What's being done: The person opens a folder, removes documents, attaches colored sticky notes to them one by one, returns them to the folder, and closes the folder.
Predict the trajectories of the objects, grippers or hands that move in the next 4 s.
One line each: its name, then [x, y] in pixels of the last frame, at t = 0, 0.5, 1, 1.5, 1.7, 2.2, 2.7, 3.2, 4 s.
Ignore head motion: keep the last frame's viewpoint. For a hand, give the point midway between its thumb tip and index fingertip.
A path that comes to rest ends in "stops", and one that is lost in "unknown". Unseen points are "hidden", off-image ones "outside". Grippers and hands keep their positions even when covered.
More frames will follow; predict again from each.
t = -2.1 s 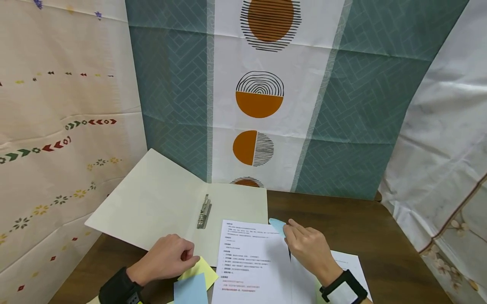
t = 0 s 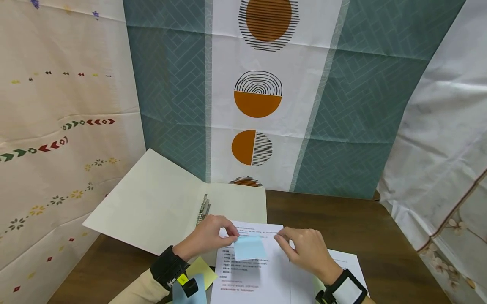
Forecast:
blue sticky note: [250, 247] [255, 256] [254, 251] [254, 260] [255, 262] [255, 260] [249, 261] [254, 261] [255, 263]
left hand: [235, 239] [240, 243] [240, 242] [241, 248] [242, 249] [242, 248] [242, 247] [241, 247] [247, 259]
right hand: [274, 240] [264, 245] [262, 244] [262, 249] [262, 251] [264, 251] [248, 252] [259, 256] [260, 255]

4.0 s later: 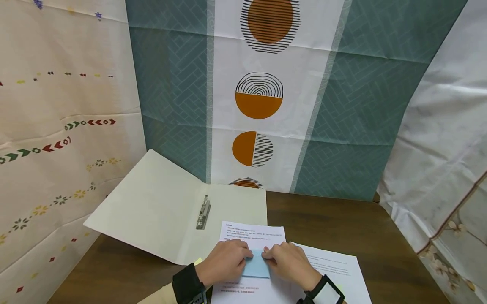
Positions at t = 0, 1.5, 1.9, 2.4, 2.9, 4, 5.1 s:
white sheet with green and yellow sticky notes: [331, 273] [331, 273] [331, 273] [331, 273] [324, 277] [321, 265] [321, 266]
left hand: [247, 260] [215, 245] stops
right hand: [261, 256] [283, 246] [287, 248] [317, 251] [312, 268] [320, 246] [340, 263]

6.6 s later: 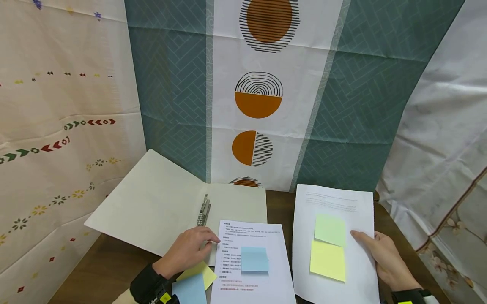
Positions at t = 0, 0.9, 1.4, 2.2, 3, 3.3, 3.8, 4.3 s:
white sheet with green and yellow sticky notes: [333, 245] [302, 239] [267, 253] [253, 265] stops
left hand: [212, 244] [210, 245] [208, 246] [212, 253] [212, 258] [213, 263] stops
right hand: [353, 231] [319, 225] [282, 238] [269, 255] [305, 246] [300, 250] [278, 256] [275, 265]

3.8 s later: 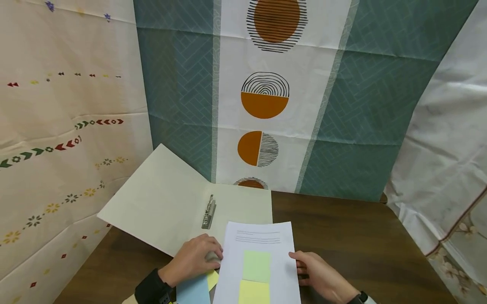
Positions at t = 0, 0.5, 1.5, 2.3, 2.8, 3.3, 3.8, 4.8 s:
white sheet with green and yellow sticky notes: [258, 269] [259, 270] [297, 243] [322, 242] [324, 245] [322, 247] [300, 243] [284, 240]
cream folder with metal clip: [201, 215] [201, 215] [204, 218] [209, 222] [231, 228] [241, 233] stops
left hand: [218, 266] [219, 267] [224, 283] [211, 262] [236, 272] [247, 278] [244, 277] [237, 274]
right hand: [284, 258] [280, 267] [322, 234] [346, 236] [349, 239] [345, 236] [321, 230] [303, 228]

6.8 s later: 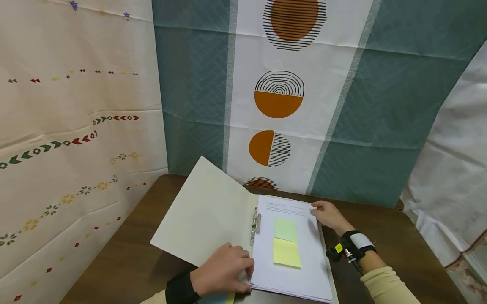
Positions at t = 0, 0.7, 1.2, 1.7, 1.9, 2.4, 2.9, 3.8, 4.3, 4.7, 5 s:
right hand: [310, 209] [308, 211] [301, 205] [265, 206] [257, 207] [254, 210] [250, 209] [247, 230] [248, 244] [250, 248] [250, 252]

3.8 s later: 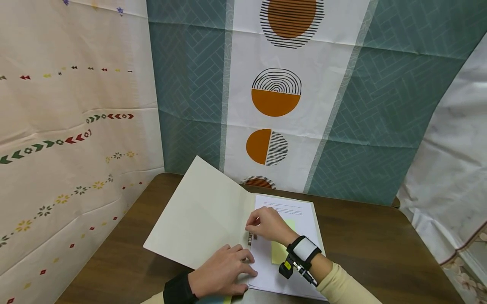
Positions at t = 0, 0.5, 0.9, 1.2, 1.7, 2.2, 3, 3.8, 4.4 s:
left hand: [250, 284] [250, 283] [250, 283] [250, 283] [251, 283] [251, 284] [253, 282] [182, 199] [172, 198]
right hand: [244, 230] [246, 244] [248, 247] [248, 252] [249, 253] [260, 238] [286, 246] [285, 250] [285, 250]

